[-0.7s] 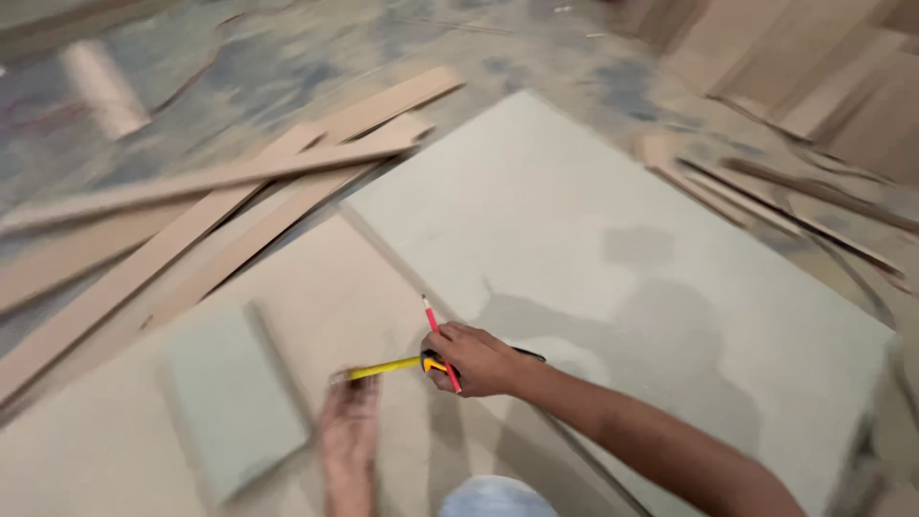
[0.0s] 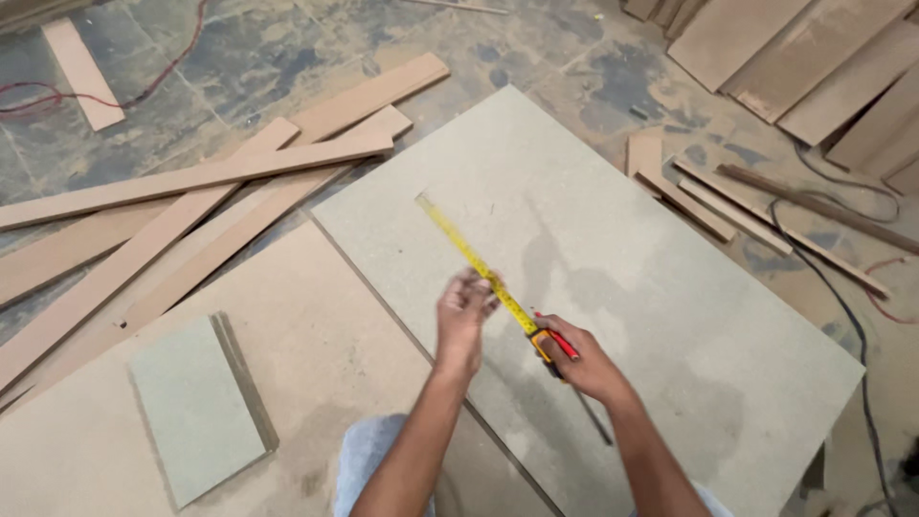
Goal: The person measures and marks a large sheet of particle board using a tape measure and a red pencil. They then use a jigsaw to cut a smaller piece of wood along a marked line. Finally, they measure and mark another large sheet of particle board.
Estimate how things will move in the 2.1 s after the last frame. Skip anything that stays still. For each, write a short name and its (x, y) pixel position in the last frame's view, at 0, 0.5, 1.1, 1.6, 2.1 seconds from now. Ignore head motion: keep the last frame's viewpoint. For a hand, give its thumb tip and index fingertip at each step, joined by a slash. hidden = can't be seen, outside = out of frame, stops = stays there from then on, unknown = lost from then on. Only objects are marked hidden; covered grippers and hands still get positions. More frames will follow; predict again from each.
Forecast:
yellow and black tape measure: (546, 348) (530, 329) (525, 329) (523, 326) (526, 304)
red pencil: (561, 342) (545, 323) (539, 326) (540, 327) (536, 311)
left hand: (481, 285)/(482, 277) (508, 295)/(520, 295) (510, 296)/(521, 299) (505, 294)/(518, 297) (501, 287)/(505, 283)
right hand: (541, 340)/(531, 329) (526, 320)/(519, 308) (521, 318)/(517, 305) (517, 315)/(512, 298) (528, 312)/(517, 289)

